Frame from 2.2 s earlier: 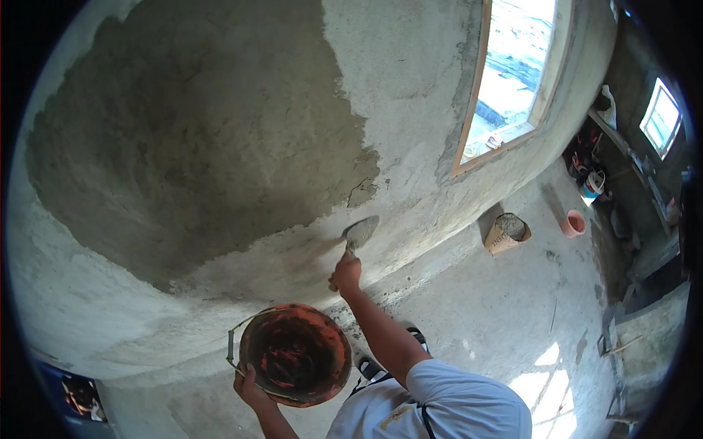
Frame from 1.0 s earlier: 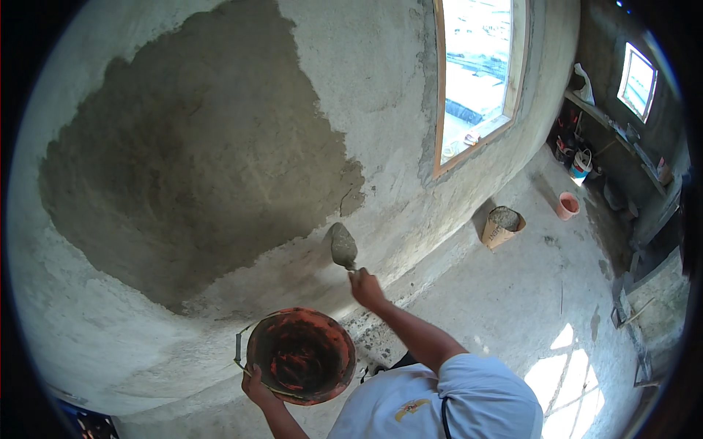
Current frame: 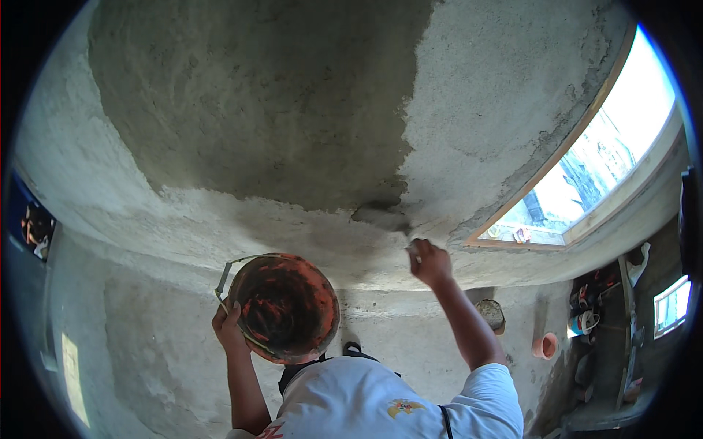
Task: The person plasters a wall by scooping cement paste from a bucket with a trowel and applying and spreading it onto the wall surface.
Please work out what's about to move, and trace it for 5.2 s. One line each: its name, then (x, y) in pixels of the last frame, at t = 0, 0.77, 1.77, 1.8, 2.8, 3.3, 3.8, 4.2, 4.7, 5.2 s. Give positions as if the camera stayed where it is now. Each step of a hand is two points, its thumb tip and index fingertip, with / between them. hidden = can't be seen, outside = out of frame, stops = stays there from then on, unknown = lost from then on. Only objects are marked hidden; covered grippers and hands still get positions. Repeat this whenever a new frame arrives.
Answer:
orange plastic bucket: (282, 307) (277, 317) (284, 326) (284, 327) (278, 324) (269, 323) (266, 325) (268, 325) (267, 324) (271, 330)
metal plastering trowel: (386, 221) (380, 217) (375, 218) (380, 217) (392, 231) (402, 237) (399, 235) (349, 236) (347, 238) (355, 242)
left hand: (238, 304)/(237, 292) (232, 315)/(230, 302) (241, 327)/(239, 315) (242, 328)/(239, 315) (234, 328)/(231, 313) (223, 324)/(220, 311) (222, 327)/(220, 315) (225, 326)/(223, 313) stops
right hand: (410, 249)/(415, 244) (396, 247)/(403, 239) (396, 246)/(400, 240) (398, 245)/(403, 239) (383, 259)/(389, 257) (385, 260)/(388, 260) (382, 255)/(388, 257) (348, 264)/(357, 263) (363, 262)/(371, 260) (369, 266)/(378, 264)

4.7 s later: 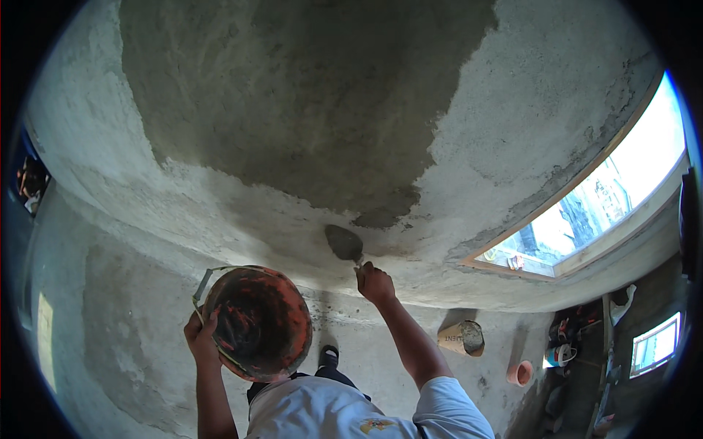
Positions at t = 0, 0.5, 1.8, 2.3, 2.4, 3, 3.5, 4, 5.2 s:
orange plastic bucket: (257, 323) (260, 329) (272, 326) (277, 330) (277, 329) (282, 313) (289, 283) (263, 294) (249, 295)
metal plastering trowel: (346, 246) (353, 251) (386, 231) (385, 238) (383, 232) (393, 229) (393, 221) (430, 222) (371, 389)
left hand: (214, 317)/(215, 305) (217, 320)/(217, 306) (233, 321)/(232, 308) (240, 325)/(239, 316) (238, 325)/(237, 314) (240, 306)/(238, 293) (242, 270)/(244, 255) (217, 274)/(220, 260) (216, 272)/(221, 260)
right hand: (359, 272)/(367, 271) (364, 276)/(373, 276) (401, 264)/(406, 258) (394, 269)/(400, 265) (391, 265)/(396, 262) (418, 258)/(425, 253) (410, 254)/(418, 249) (432, 252)/(440, 248) (354, 407)/(350, 413)

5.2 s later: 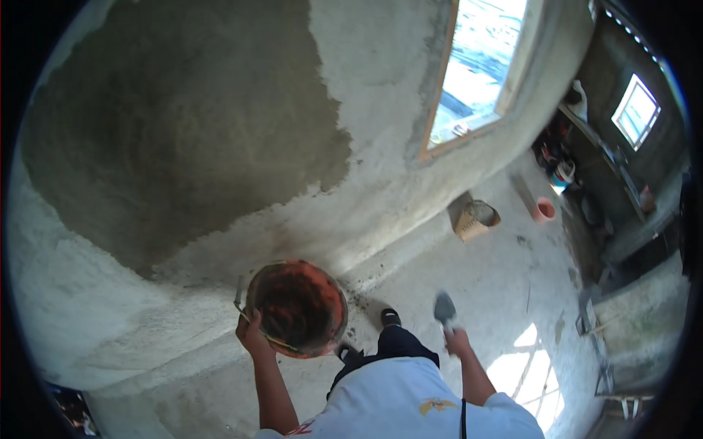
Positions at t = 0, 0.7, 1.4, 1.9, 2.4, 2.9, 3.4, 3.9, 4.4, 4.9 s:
orange plastic bucket: (297, 308) (310, 349) (320, 309) (264, 322) (250, 332) (262, 332) (264, 311) (276, 310) (292, 315) (296, 323)
metal plastering trowel: (445, 311) (479, 346) (351, 258) (289, 317) (259, 327) (271, 347) (276, 314) (347, 247) (347, 201) (351, 194)
left hand: (260, 312)/(256, 301) (275, 362)/(267, 353) (287, 320)/(279, 312) (241, 324)/(242, 332) (221, 336)/(217, 332) (241, 334)/(233, 340) (222, 314)/(218, 304) (238, 318)/(233, 309) (256, 331)/(250, 322) (261, 339)/(254, 331)
right hand: (445, 333)/(446, 341) (465, 366)/(467, 362) (380, 285)/(387, 287) (335, 326)/(331, 307) (294, 337)/(286, 324) (281, 344)/(283, 340) (316, 312)/(321, 324) (377, 266)/(378, 278) (377, 217)/(380, 207) (379, 214)/(383, 204)

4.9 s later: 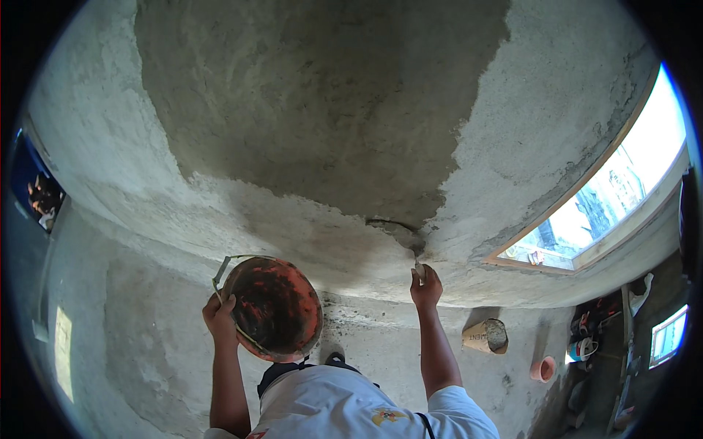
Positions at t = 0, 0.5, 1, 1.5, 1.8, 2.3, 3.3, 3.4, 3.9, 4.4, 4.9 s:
orange plastic bucket: (271, 308) (268, 307) (265, 310) (261, 314) (268, 312) (271, 312) (255, 321) (253, 320) (251, 322) (256, 325) (264, 325)
metal plastering trowel: (402, 236) (392, 228) (395, 232) (421, 218) (390, 224) (398, 223) (351, 251) (364, 251) (349, 261) (354, 260) (357, 251)
left hand: (232, 298)/(232, 287) (234, 298)/(234, 288) (232, 302)/(233, 290) (230, 303)/(233, 299) (236, 301)/(238, 296) (238, 301)/(239, 295) (220, 308)/(221, 300) (220, 308)/(221, 300) (218, 308)/(219, 298) (222, 310)/(223, 302) (228, 311)/(229, 301)
right hand: (413, 270)/(421, 265) (410, 260)/(417, 252) (414, 261)/(420, 254) (434, 253)/(443, 245) (404, 258)/(412, 249) (395, 259)/(404, 254) (346, 275)/(352, 276) (351, 273)/(356, 275) (341, 284)/(346, 287) (356, 286)/(364, 288) (351, 278)/(357, 282)

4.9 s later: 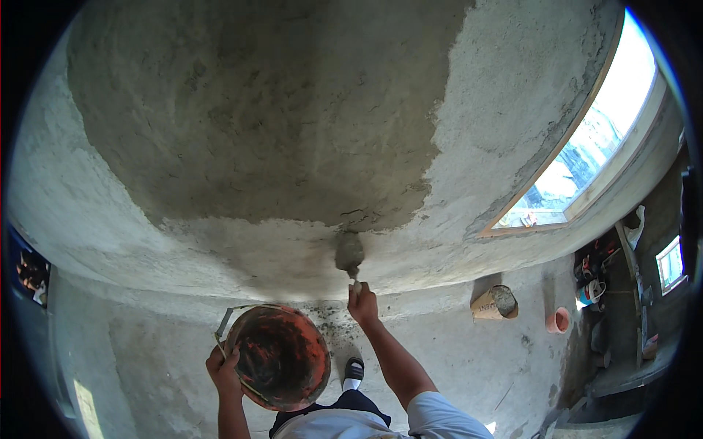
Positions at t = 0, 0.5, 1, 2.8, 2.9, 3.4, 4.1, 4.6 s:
orange plastic bucket: (277, 357) (277, 358) (274, 363) (290, 362) (289, 363) (278, 366) (262, 360) (271, 340)
metal plastering trowel: (350, 256) (350, 264) (363, 256) (406, 224) (389, 226) (402, 239) (386, 357) (473, 265)
left hand: (237, 353)/(235, 342) (235, 357)/(231, 345) (232, 363)/(229, 351) (251, 364)/(249, 356) (251, 365)/(249, 356) (239, 365)/(237, 357) (218, 360)/(216, 346) (232, 331)/(231, 318)
right hand: (350, 284)/(358, 286) (346, 288)/(352, 291) (365, 284)/(372, 284) (398, 259)/(405, 253) (389, 262)/(397, 255) (392, 269)/(393, 272) (385, 371)/(388, 381) (454, 314)/(453, 323)

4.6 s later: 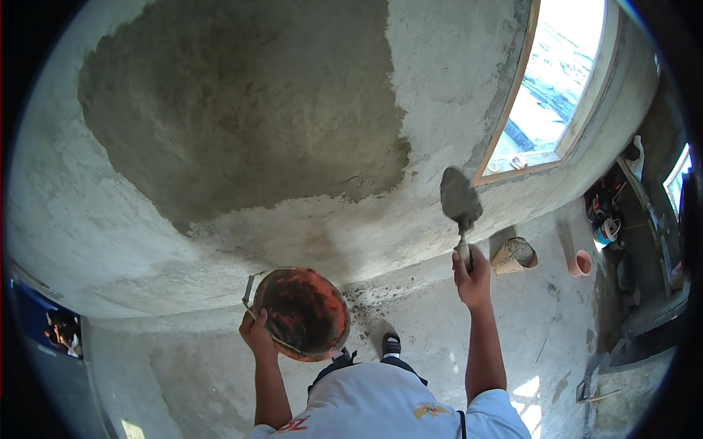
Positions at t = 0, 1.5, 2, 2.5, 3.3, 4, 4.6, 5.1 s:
orange plastic bucket: (301, 314) (265, 267) (240, 270) (264, 272) (260, 282) (269, 281) (251, 297) (262, 301)
metal plastering trowel: (461, 205) (327, 277) (361, 309) (330, 267) (354, 244) (357, 282) (323, 315) (360, 254)
left hand: (265, 312)/(263, 301) (217, 271)/(212, 260) (193, 283)/(188, 272) (213, 278)/(210, 266) (212, 284)/(207, 271) (234, 271)/(234, 268) (243, 261)/(239, 269) (221, 310)/(216, 300)
right hand: (456, 252)/(458, 261) (338, 303)/(342, 294) (379, 330)/(383, 319) (361, 278)/(349, 289) (392, 272)/(392, 257) (393, 275)/(385, 261) (361, 309)/(362, 316) (387, 282)/(377, 293)

